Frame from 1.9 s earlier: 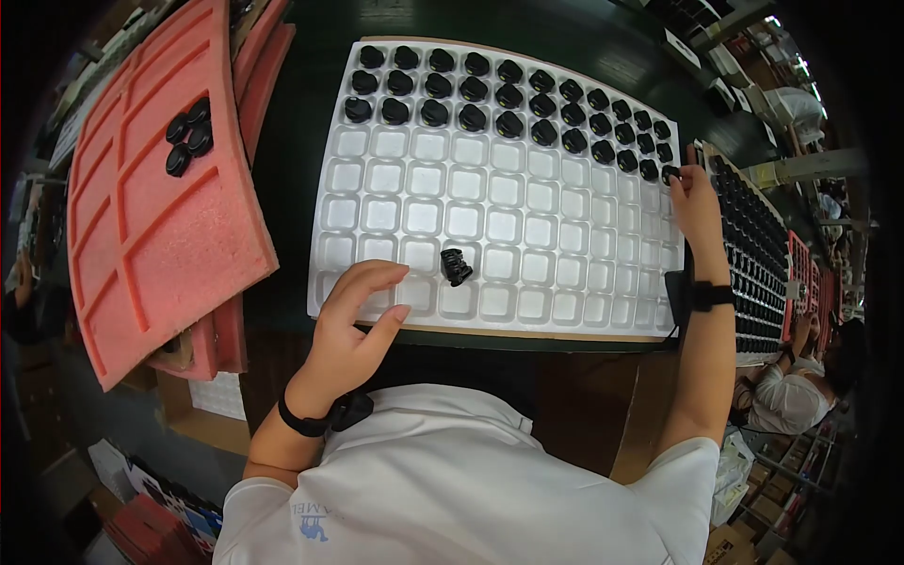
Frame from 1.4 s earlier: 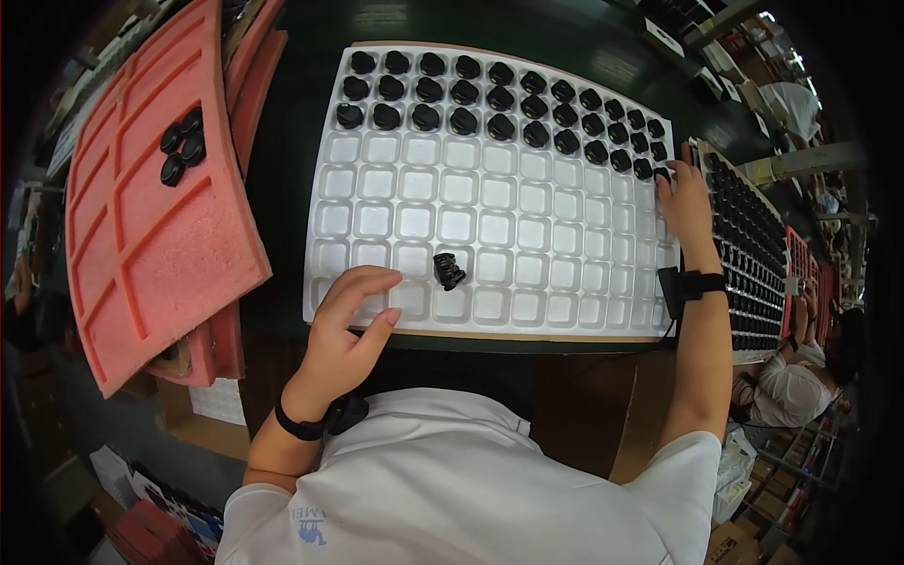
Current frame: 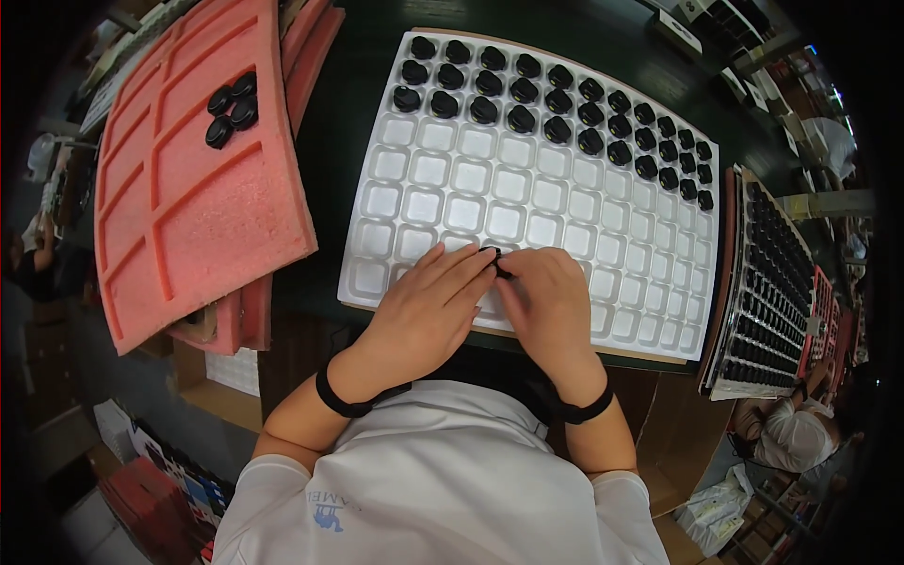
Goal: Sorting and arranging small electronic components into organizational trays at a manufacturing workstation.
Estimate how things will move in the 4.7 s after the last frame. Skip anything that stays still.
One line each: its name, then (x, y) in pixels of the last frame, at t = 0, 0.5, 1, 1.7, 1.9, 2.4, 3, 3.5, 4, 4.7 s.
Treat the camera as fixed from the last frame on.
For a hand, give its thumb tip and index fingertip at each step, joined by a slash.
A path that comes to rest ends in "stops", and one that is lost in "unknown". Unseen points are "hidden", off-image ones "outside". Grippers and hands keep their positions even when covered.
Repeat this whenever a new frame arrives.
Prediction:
round black component: (219, 131) (219, 131) (220, 131) (406, 302) (444, 305) (438, 313) (445, 319) (452, 329) (450, 322) (447, 312)
black oval piece with logo: hidden (513, 300) (507, 320) (499, 313) (475, 314) (460, 315) (440, 313) (450, 316) (455, 324) (451, 312)
left hand: (469, 307)/(492, 275) (416, 342)/(437, 300) (205, 133)/(201, 123) (402, 330)/(389, 284) (457, 339)/(439, 276) (446, 349)/(446, 283) (451, 351)/(441, 291) (458, 352)/(451, 301) unknown
right hand: (509, 283)/(512, 264) (542, 280)/(519, 269) (544, 303)/(519, 272) (522, 306)/(498, 283) (492, 319)/(492, 283) (491, 309)/(481, 285) (485, 319)/(475, 287) (490, 321)/(484, 285) (490, 314)/(470, 284) (476, 330)/(474, 292)

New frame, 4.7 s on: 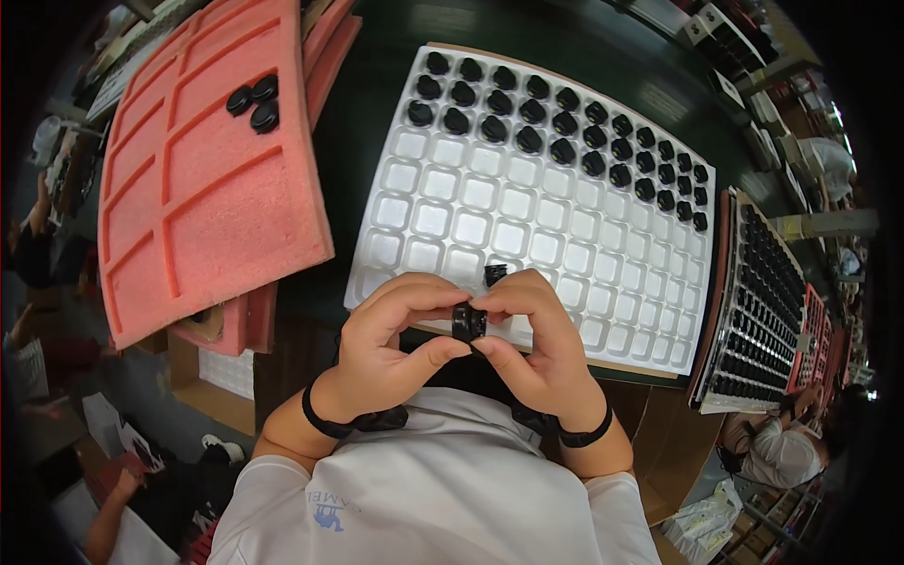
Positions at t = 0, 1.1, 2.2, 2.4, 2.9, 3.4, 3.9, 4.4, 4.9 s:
round black component: (463, 322) hidden (697, 248) stops
black oval piece with logo: (477, 322) hidden (697, 248) stops
black oval piece with logo: hidden hidden (486, 322) (501, 324) (374, 261) (333, 94) (305, 86) (295, 95) (286, 102)
black oval piece with logo: hidden hidden (483, 324) (486, 329) (346, 278) (311, 105) (289, 95) (258, 84) hidden
black oval piece with logo: hidden hidden (482, 322) (475, 323) (352, 266) (199, 110) hidden hidden hidden
left hand: (465, 354)/(459, 293) (449, 315)/(457, 282) (246, 222)/(251, 184) (340, 328)/(353, 273) (338, 321)/(330, 248) (203, 109)/(215, 87) (262, 93)/(263, 77) (276, 94)/(276, 69) (284, 78)/(281, 69)
right hand: (481, 341)/(482, 304) (671, 253)/(679, 230) (493, 338)/(492, 299) (519, 327)/(482, 291) (371, 275)/(354, 237) (328, 84)/(325, 79) (299, 76)/(305, 73) (272, 67)/(279, 71) (278, 90)/(297, 92)

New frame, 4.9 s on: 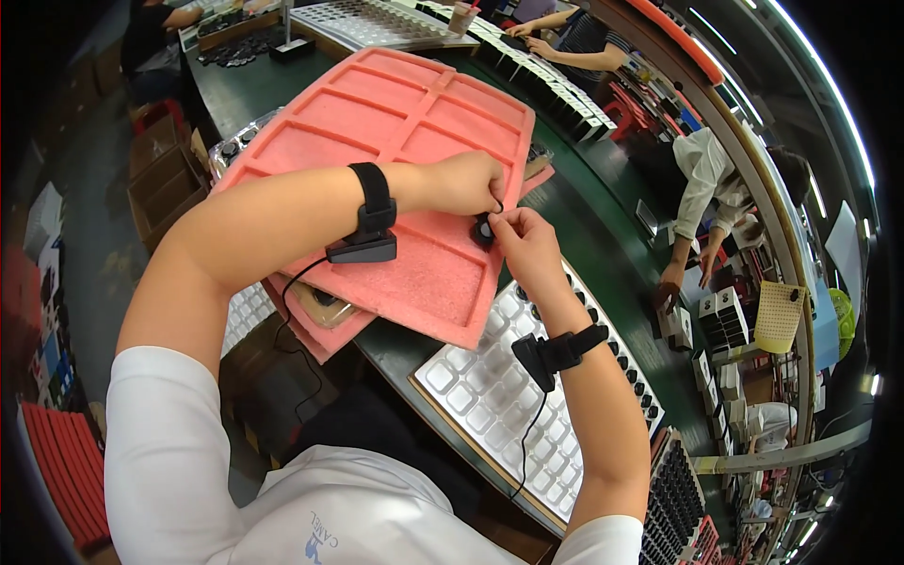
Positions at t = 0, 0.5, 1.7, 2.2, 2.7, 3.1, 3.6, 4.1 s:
round black component: (482, 237) (482, 237) (505, 461) (524, 440) (531, 433) (538, 435) (542, 432) (550, 427)
black oval piece with logo: (487, 226) (497, 225) (532, 474) (543, 454) (534, 440) (521, 436) (525, 441) (517, 433)
left hand: (495, 208)/(496, 199) (506, 204)/(504, 198) (503, 473)/(516, 448) (511, 450)/(522, 423) (504, 451)/(524, 421) (502, 451)/(522, 420) (497, 453)/(514, 420) (500, 444)/(516, 415)
right hand: (493, 216)/(495, 226) (501, 223)/(502, 226) (540, 474)/(528, 457) (560, 452)/(543, 436) (526, 438)/(538, 419) (523, 439)/(529, 423) (529, 443)/(525, 422) (507, 444)/(525, 424)

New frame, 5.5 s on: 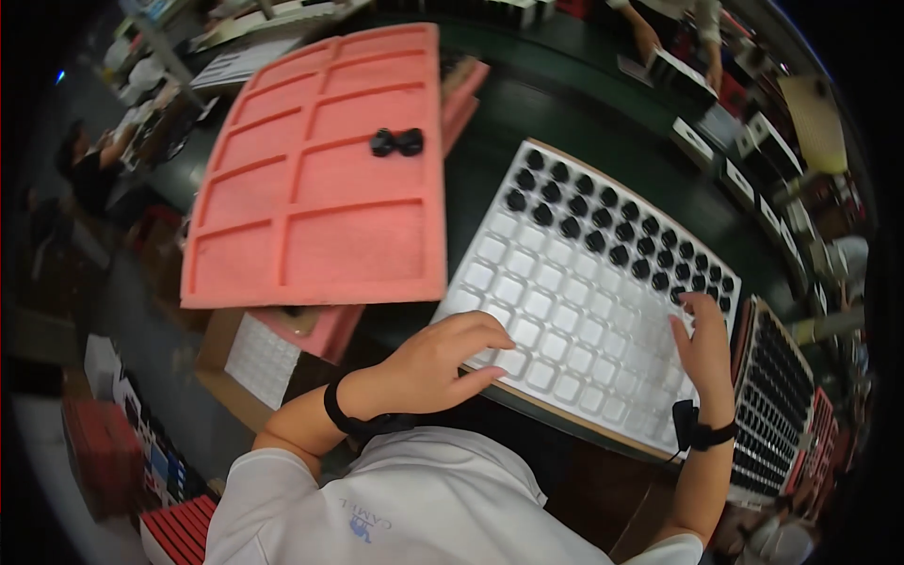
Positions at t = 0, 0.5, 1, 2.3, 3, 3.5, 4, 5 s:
round black component: (410, 143) (410, 143) (422, 137) (520, 372) (510, 365) (526, 382) (526, 384) (534, 380)
round black component: (383, 143) (383, 143) (397, 140) (351, 245) stops
black oval piece with logo: (411, 140) (411, 140) (422, 133) (531, 370) (550, 368) (531, 381) stops
black oval piece with logo: (381, 140) (381, 140) (396, 138) (349, 243) stops
left hand: (490, 367)/(506, 342) (386, 214)/(392, 197) (395, 149)/(395, 131) (512, 386)/(524, 350) (494, 372)/(511, 346) (512, 404)/(513, 359) stops
right hand: (679, 323)/(686, 302) (453, 192)/(448, 168) (427, 151)/(428, 129) (522, 379)/(529, 359) (574, 351)/(538, 346) (532, 376)/(530, 352) (535, 378)/(531, 358) (536, 391)/(537, 355)

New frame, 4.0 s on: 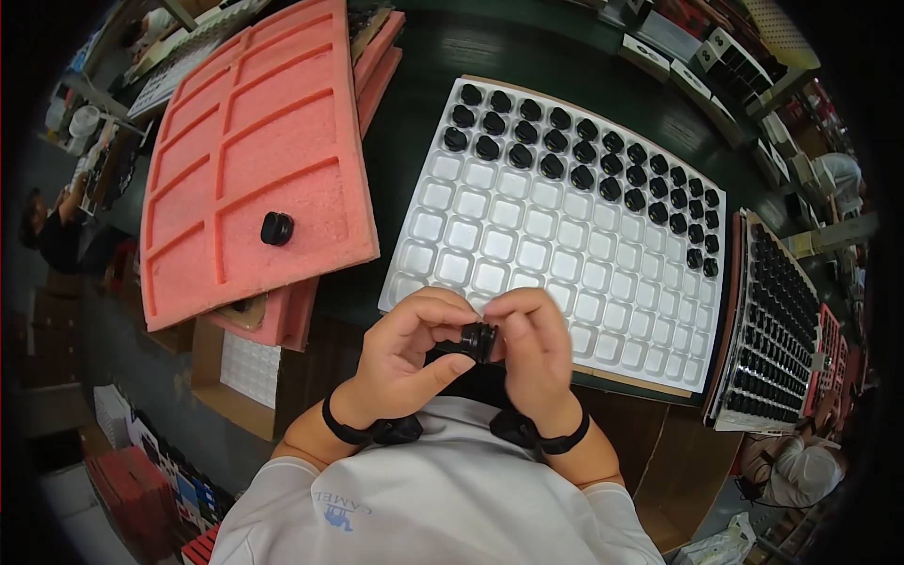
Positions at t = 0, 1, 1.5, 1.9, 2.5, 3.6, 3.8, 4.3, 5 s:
round black component: (473, 342) (475, 338) (483, 324) (653, 251) (676, 245) stops
round black component: (277, 227) (277, 227) (277, 227) (277, 227) (277, 227) (459, 307) (469, 319) (460, 328) (471, 323)
black oval piece with logo: (487, 342) (488, 340) (493, 326) (656, 251) (677, 243) hidden hidden hidden hidden
black oval piece with logo: (273, 227) (273, 227) (273, 227) (273, 227) (273, 227) (470, 311) (487, 320) (515, 320) (489, 318)
left hand: (470, 366)/(468, 313) (470, 369)/(468, 315) (474, 350)/(479, 301) (461, 328)/(463, 291) (447, 331)/(451, 301) (453, 325)/(439, 302) (460, 349)/(445, 293) (443, 334)/(473, 301) (470, 350)/(468, 296)
right hand: (497, 331)/(487, 308) (498, 345)/(494, 304) (495, 343)/(504, 311) (657, 260)/(664, 246) (678, 248)/(688, 236) (471, 339)/(476, 301) (488, 338)/(496, 303) (522, 324)/(502, 297) (485, 328)/(487, 296)

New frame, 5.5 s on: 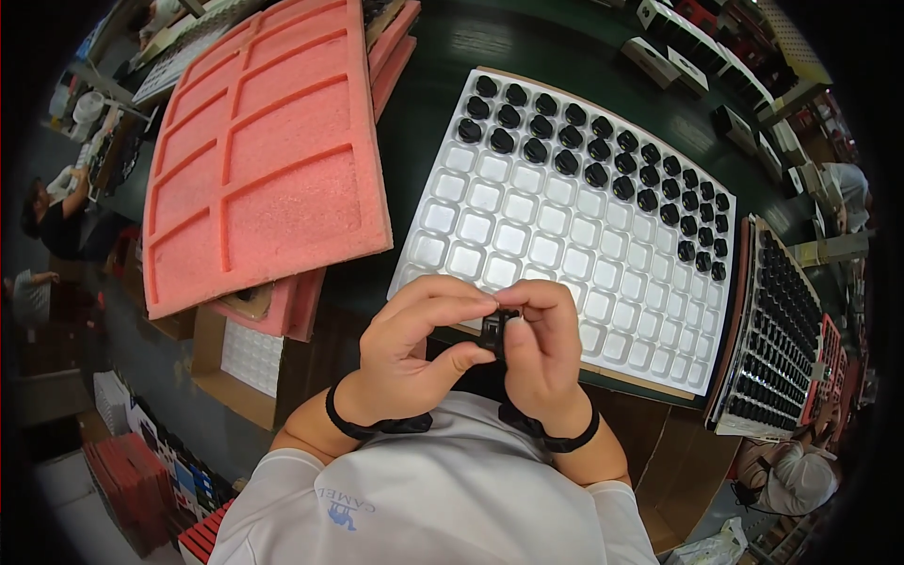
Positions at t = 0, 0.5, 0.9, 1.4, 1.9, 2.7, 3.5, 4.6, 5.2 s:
round black component: (492, 332) (489, 332) (483, 326) (495, 310) (676, 241) (666, 242) hidden hidden hidden
black oval piece with logo: (507, 323) (524, 328) (499, 330) (504, 312) (681, 242) hidden hidden hidden hidden
pink foam compartment tray: (258, 147) (258, 147) (258, 147) (258, 147) (258, 147) (258, 147) (239, 139) (181, 375) (180, 347)
left hand: (488, 354)/(486, 304) (489, 358)/(486, 306) (480, 357)/(480, 297) (487, 341)/(490, 279) (465, 327)/(472, 286) (337, 277)/(384, 229) (297, 248)/(329, 228) (222, 404)/(212, 391) (232, 433)/(208, 428)
right hand: (516, 322)/(518, 285) (519, 324)/(510, 292) (517, 344)/(519, 289) (518, 328)/(523, 294) (678, 249)/(687, 240) (644, 285)/(644, 264) (597, 349)/(594, 335) (549, 360)/(543, 343) (533, 361)/(530, 348)

